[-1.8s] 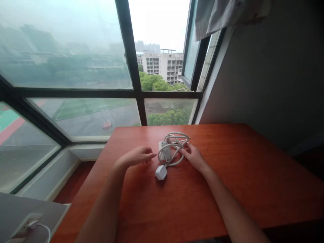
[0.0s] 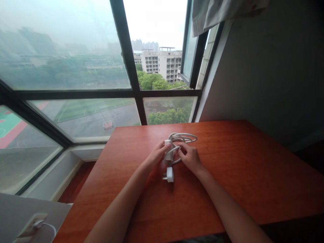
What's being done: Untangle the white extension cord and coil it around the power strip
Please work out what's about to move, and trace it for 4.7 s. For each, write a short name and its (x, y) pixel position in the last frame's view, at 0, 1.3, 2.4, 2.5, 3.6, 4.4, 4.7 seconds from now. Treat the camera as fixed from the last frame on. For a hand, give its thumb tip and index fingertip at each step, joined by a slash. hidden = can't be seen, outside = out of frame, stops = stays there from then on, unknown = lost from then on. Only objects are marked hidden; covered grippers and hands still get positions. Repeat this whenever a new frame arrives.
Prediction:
white extension cord with power strip: (172, 150) (170, 145) (170, 145) (170, 144) (171, 141) (167, 141) (166, 139)
left hand: (172, 144)/(174, 144) (155, 142)/(154, 139) (169, 178)/(170, 170) (169, 169)/(172, 160) (175, 151)/(176, 142) (174, 146)/(171, 144) unknown
right hand: (179, 149)/(175, 145) (181, 148)/(178, 146) (180, 149)/(176, 146) (180, 149)/(176, 145) (184, 145)/(179, 142) (182, 159)/(176, 151) (199, 147)/(193, 139)

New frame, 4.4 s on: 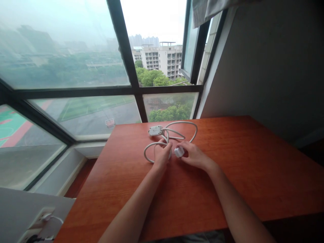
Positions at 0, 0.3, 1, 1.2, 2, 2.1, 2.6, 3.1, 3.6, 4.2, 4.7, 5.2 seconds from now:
white extension cord with power strip: (167, 138) (166, 136) (167, 136) (167, 136) (167, 138) (168, 138) (170, 139) (171, 139) (172, 140) (172, 140) (170, 140) (174, 138)
right hand: (182, 156)/(176, 148) (199, 144)/(193, 135) (216, 143)/(210, 138) (217, 142)/(211, 137) (184, 148)/(176, 143) (182, 148)/(175, 142) (176, 136)/(173, 131) (178, 136)/(174, 128) (175, 138)/(172, 131) (174, 139)/(169, 131) (179, 135)/(179, 130) (187, 139)/(184, 128)

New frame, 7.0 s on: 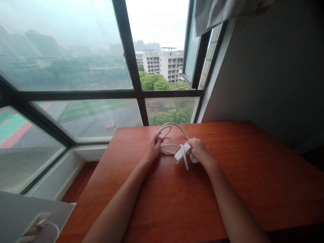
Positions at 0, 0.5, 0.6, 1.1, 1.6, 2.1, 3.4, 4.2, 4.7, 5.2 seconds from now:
white extension cord with power strip: (180, 151) (176, 155) (176, 155) (177, 157) (175, 159) (173, 160) (170, 161) (177, 151) stops
left hand: (163, 138)/(163, 135) (162, 139)/(162, 135) (162, 139)/(162, 135) (162, 139)/(162, 135) (162, 139)/(162, 135) (162, 139)/(162, 135) (160, 137)/(163, 138) (161, 137)/(164, 138) (171, 140)/(171, 136) (180, 156)/(179, 151)

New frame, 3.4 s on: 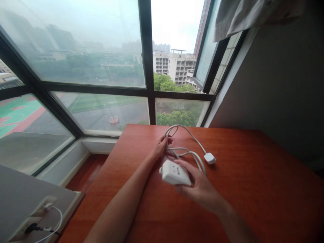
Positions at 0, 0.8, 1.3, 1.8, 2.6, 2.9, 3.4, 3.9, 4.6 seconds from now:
white extension cord with power strip: (179, 161) (186, 152) (186, 151) (187, 150) (176, 154) (178, 159) (178, 155) stops
left hand: (170, 136)/(171, 138) (170, 136)/(172, 138) (181, 140)/(181, 137) (191, 157)/(188, 152) (170, 159)/(170, 157) (169, 173)/(166, 171) (175, 161)/(170, 163) (180, 161)/(182, 157) (166, 154)/(165, 156)
right hand: (179, 187)/(175, 163) (191, 149)/(182, 150) (191, 147)/(181, 149) unknown

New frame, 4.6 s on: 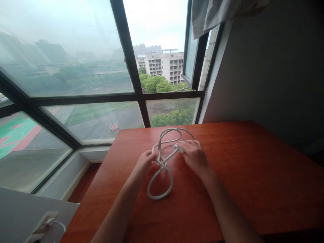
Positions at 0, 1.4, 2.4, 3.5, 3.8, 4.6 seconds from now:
white extension cord with power strip: (169, 156) (173, 152) (172, 153) (173, 153) (174, 157) (176, 158)
left hand: (157, 156)/(156, 159) (168, 146)/(168, 141) (167, 147)/(169, 141) (171, 149)/(175, 141) (170, 148)/(175, 141) (121, 129)/(125, 134)
right hand: (182, 149)/(176, 146) (185, 146)/(182, 140) (179, 156)/(175, 142) (182, 151)/(176, 145) (172, 155)/(168, 151) (179, 150)/(177, 146)

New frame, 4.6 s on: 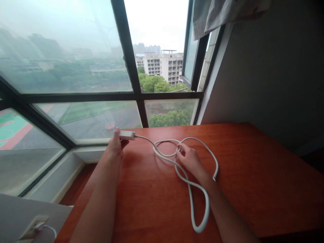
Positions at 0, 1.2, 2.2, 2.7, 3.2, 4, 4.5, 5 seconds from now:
white extension cord with power strip: (175, 159) (178, 155) (178, 156) (178, 156) (178, 156) (177, 156) (180, 154) (182, 153)
left hand: (119, 129)/(123, 134) (144, 133)/(147, 138) (151, 140)/(160, 144) (154, 139)/(162, 146) (154, 137)/(162, 144) (149, 132)/(159, 136) (175, 116)/(173, 122) (183, 130)/(179, 138)
right hand: (178, 151)/(175, 147) (192, 138)/(187, 143) (195, 137)/(190, 143) (192, 142)/(193, 146) (191, 147)/(191, 146) (184, 147)/(186, 152) (183, 149)/(181, 152) (185, 145)/(181, 148)

